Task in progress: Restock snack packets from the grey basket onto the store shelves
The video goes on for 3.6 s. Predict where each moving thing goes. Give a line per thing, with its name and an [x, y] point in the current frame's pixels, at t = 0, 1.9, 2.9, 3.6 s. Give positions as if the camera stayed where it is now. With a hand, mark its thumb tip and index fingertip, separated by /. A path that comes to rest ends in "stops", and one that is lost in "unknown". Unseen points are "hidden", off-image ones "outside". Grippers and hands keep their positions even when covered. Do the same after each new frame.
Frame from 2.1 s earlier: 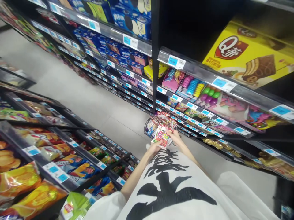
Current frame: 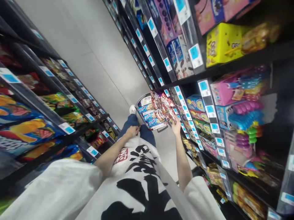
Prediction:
pink and white candy packet: [171, 119] [168, 112] [164, 125] [157, 128]
left hand: [141, 129]/[140, 130] [135, 133]/[133, 132] [162, 118]/[158, 112] [166, 116]/[161, 116]
right hand: [173, 120]/[172, 115] [167, 114]/[166, 111] [169, 136]/[169, 130] [155, 136]/[153, 141]

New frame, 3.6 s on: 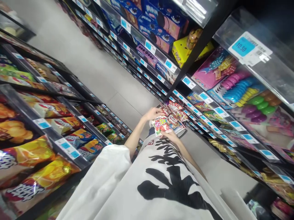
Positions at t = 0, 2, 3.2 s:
pink and white candy packet: [161, 125] [169, 119] [190, 118]
left hand: [164, 114]/[163, 116] [171, 121]/[169, 114] [183, 104]/[181, 109]
right hand: [161, 132]/[161, 137] [166, 127]/[168, 121] [191, 120]/[192, 119]

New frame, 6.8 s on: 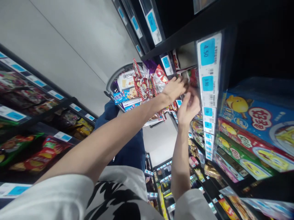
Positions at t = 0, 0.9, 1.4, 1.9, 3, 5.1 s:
red and white fruit candy packet: hidden [169, 109] [169, 107] [153, 201] hidden outside
right hand: [189, 95]/[186, 88] [173, 115]/[171, 113] [170, 118]/[173, 114] [159, 202]/[153, 177] unknown

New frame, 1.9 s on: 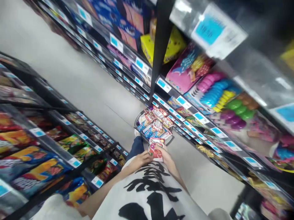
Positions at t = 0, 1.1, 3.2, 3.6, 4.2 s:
red and white fruit candy packet: [156, 149] [122, 170] [167, 185] [172, 178] [155, 170]
left hand: [150, 160]/[154, 159] [119, 158]/[135, 150] [152, 193]/[163, 198] [160, 187]/[169, 182] [151, 167]/[153, 162]
right hand: [157, 145]/[156, 143] [119, 187]/[123, 180] unknown

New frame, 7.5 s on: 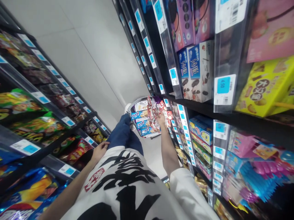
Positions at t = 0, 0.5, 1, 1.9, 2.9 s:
white candy packet with red fruit print: hidden [163, 133] [155, 180] [155, 190] [129, 136]
left hand: [107, 145]/[109, 144] [125, 146]/[127, 139] [152, 190]/[154, 175] [146, 200]/[149, 175] [121, 148]/[124, 134]

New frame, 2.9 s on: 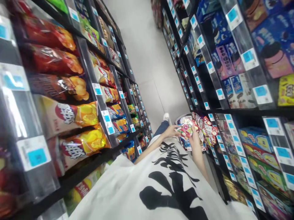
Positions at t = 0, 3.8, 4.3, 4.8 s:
left hand: [181, 135]/[181, 129] [218, 123]/[219, 123] [215, 121]/[217, 123] [211, 121]/[215, 121]

